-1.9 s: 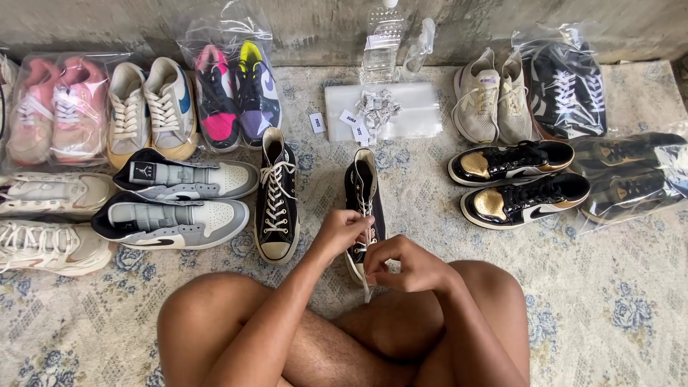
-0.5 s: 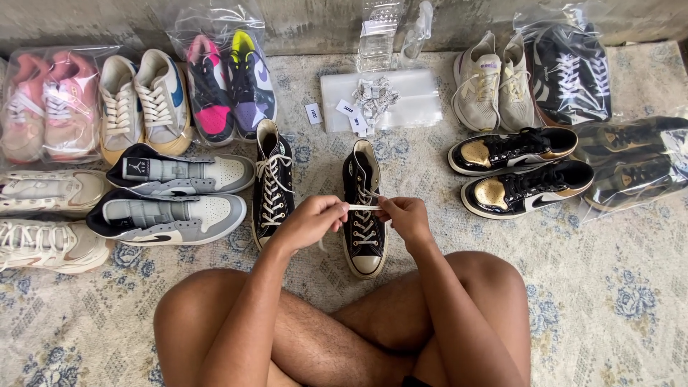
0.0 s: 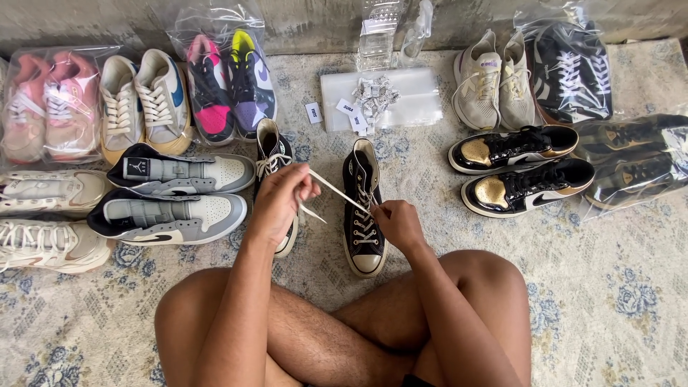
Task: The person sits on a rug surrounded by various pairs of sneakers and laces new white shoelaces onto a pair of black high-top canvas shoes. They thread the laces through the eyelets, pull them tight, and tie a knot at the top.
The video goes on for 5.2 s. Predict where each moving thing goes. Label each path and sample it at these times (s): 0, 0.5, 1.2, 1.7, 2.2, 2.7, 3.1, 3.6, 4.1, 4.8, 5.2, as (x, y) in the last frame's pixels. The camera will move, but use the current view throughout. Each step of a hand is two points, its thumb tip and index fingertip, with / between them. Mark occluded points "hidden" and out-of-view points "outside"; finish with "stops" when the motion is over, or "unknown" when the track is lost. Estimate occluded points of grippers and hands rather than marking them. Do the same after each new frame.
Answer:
white shoelace: (338, 192) (330, 196) (358, 218) (357, 220) (358, 215) (359, 220) (359, 220) (359, 220) (360, 220) (368, 210) (371, 212)
left hand: (302, 166)/(308, 184) (281, 158)/(289, 175) (350, 199)/(349, 214) (352, 206)/(350, 211) (353, 209)/(350, 195) (350, 206)/(349, 194) (350, 204)/(352, 191) (348, 203)/(350, 191) (353, 206)/(356, 200) (367, 216)/(367, 198) (375, 213)/(380, 214)
right hand: (378, 209)/(375, 223) (372, 215)/(381, 221) (358, 210)/(353, 204) (361, 211)/(357, 207) (369, 201)/(364, 205) (365, 204)/(360, 208) (364, 209)/(360, 202) (358, 210)/(358, 202) (361, 208)/(358, 207) (374, 196)/(365, 192) (380, 194)/(371, 190)

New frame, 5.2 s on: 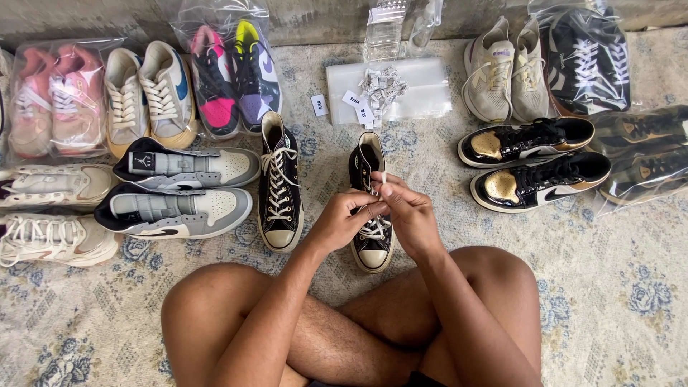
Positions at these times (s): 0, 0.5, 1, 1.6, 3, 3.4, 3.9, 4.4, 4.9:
white shoelace: (377, 206) (399, 206) (415, 181) (450, 180) (411, 234) (417, 227) (417, 237) stops
left hand: (381, 207)/(386, 209) (370, 233)/(371, 228) (362, 218)/(359, 217) (364, 199)/(369, 196) (365, 195)/(366, 187) (363, 198)/(378, 179) (371, 211)/(359, 213) (376, 204)/(359, 208) (353, 202)/(348, 211)
right hand: (386, 187)/(377, 183) (449, 166)/(442, 160) (495, 123)/(488, 120) (588, 151)/(588, 143) (544, 255)/(545, 253) (585, 263)/(589, 253) (587, 262)/(580, 252) (570, 263)/(571, 255) (579, 286)/(582, 276)

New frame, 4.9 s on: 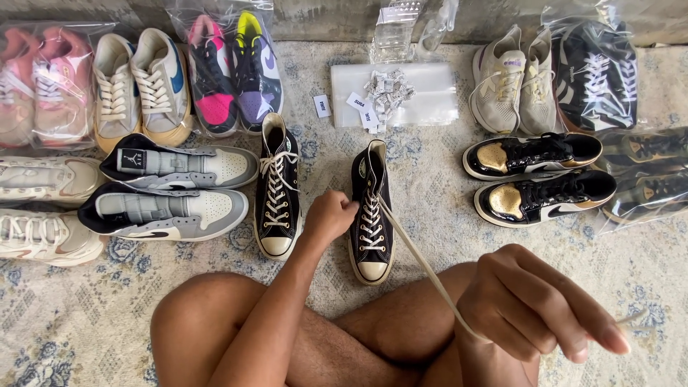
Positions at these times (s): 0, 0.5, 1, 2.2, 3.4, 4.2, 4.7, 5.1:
white shoelace: (419, 258) (377, 244) (375, 224) (368, 224) (370, 228) (370, 214) stops
left hand: (354, 210)/(348, 219) (375, 214)/(376, 227) (375, 233)/(375, 246) (369, 212)/(371, 217) (373, 209)/(375, 220) (375, 236)/(375, 240) (375, 246)/(368, 251) (375, 247)/(367, 252)
right hand: (606, 337)/(612, 328) (474, 242)/(474, 262) (374, 213)/(381, 213) (374, 233)/(371, 232) (377, 212)/(376, 214) (373, 215)/(370, 213) (369, 218)/(374, 224) (364, 217)/(377, 224)

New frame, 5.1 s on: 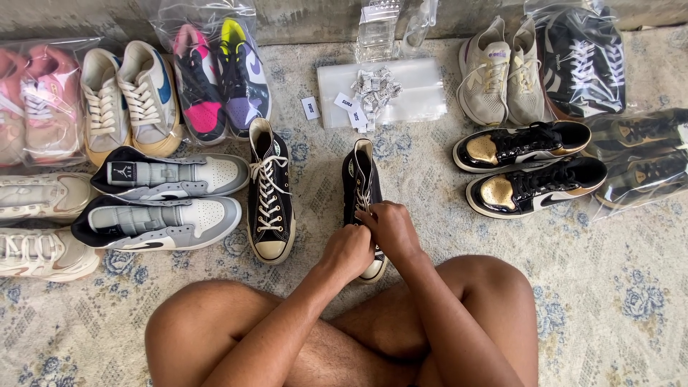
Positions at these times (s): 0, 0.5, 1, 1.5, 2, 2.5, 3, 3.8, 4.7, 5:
white shoelace: (363, 213) (363, 211) (363, 212) (365, 215) (362, 228) (363, 224) (362, 214) (363, 221) (358, 211) (357, 209)
left hand: (370, 246)/(362, 251) (369, 248)/(362, 251) (373, 247)/(366, 253) (372, 249)/(365, 253) (353, 219)/(356, 220) (368, 218)/(367, 223) (352, 207)/(354, 225) (348, 216)/(365, 199) (330, 200)/(338, 197) (323, 197)/(330, 194)
right hand: (357, 216)/(371, 223) (361, 213)/(366, 206) (360, 212)/(366, 207) (365, 210)/(366, 208) (367, 217)/(365, 226) (366, 238)/(376, 247) (364, 231)/(366, 232) (381, 235)/(376, 241) (381, 232)/(379, 244) (386, 232)/(386, 248)

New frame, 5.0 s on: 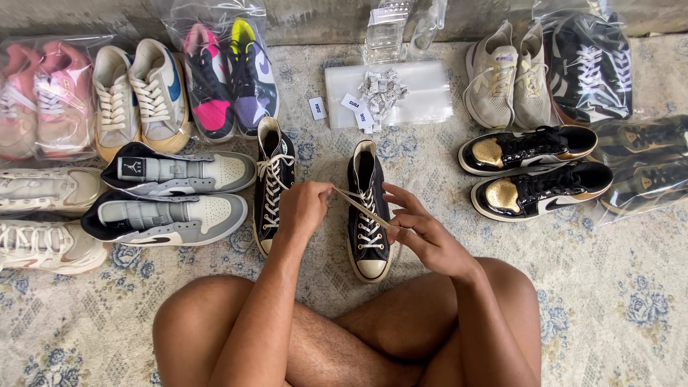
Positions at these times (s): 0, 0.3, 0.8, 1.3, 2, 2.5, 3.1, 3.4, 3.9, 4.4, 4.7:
white shoelace: (362, 209) (367, 211) (367, 213) (347, 195) (344, 194) (359, 224) (412, 230) (423, 225) (417, 217) (382, 205) (377, 202)
left hand: (328, 196)/(335, 193) (342, 208)/(349, 187) (357, 203)/(362, 204) (321, 177)/(324, 175) (316, 175)/(318, 170) (333, 217)/(335, 224) (383, 272)/(373, 281) (390, 285)/(392, 247) (366, 254)/(381, 238) (380, 212)/(381, 205) (382, 210)/(387, 205)
right hand: (392, 231)/(391, 247) (393, 225)/(391, 241) (378, 219)/(374, 234) (374, 218)/(369, 235) (373, 222)/(367, 235) (395, 240)/(393, 251) (457, 180)/(456, 186) (495, 172)/(496, 174) (492, 171)/(490, 172) (397, 185)/(381, 174) (390, 190)/(375, 182)

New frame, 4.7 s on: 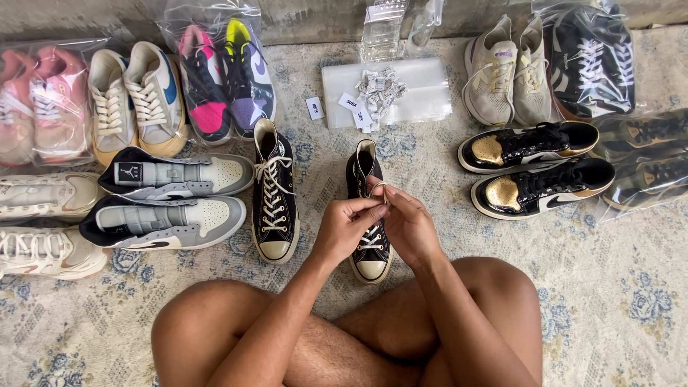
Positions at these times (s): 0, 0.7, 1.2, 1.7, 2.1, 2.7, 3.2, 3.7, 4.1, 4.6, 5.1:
white shoelace: (377, 201) (374, 203) (374, 202) (369, 209) (369, 210) (370, 210) (370, 210) (381, 206) (404, 210) (443, 203) (475, 203)
left hand: (383, 209)/(388, 204) (379, 208)/(383, 205) (378, 211)/(381, 206) (362, 202)/(378, 180) (362, 204)/(367, 203) (366, 203)/(371, 199) (364, 201)/(370, 197) (391, 222)/(391, 223) (388, 233)/(386, 236) (366, 223)/(362, 219) (369, 204)/(372, 198)
right hand: (391, 189)/(375, 181) (387, 186)/(375, 188) (387, 184)/(376, 190) (372, 203)/(363, 214) (373, 210)/(368, 226) (374, 209)/(367, 225) (376, 210)/(371, 229) (394, 207)/(391, 232) (445, 188)/(438, 212) (577, 174)/(587, 187) (647, 201)/(663, 215)

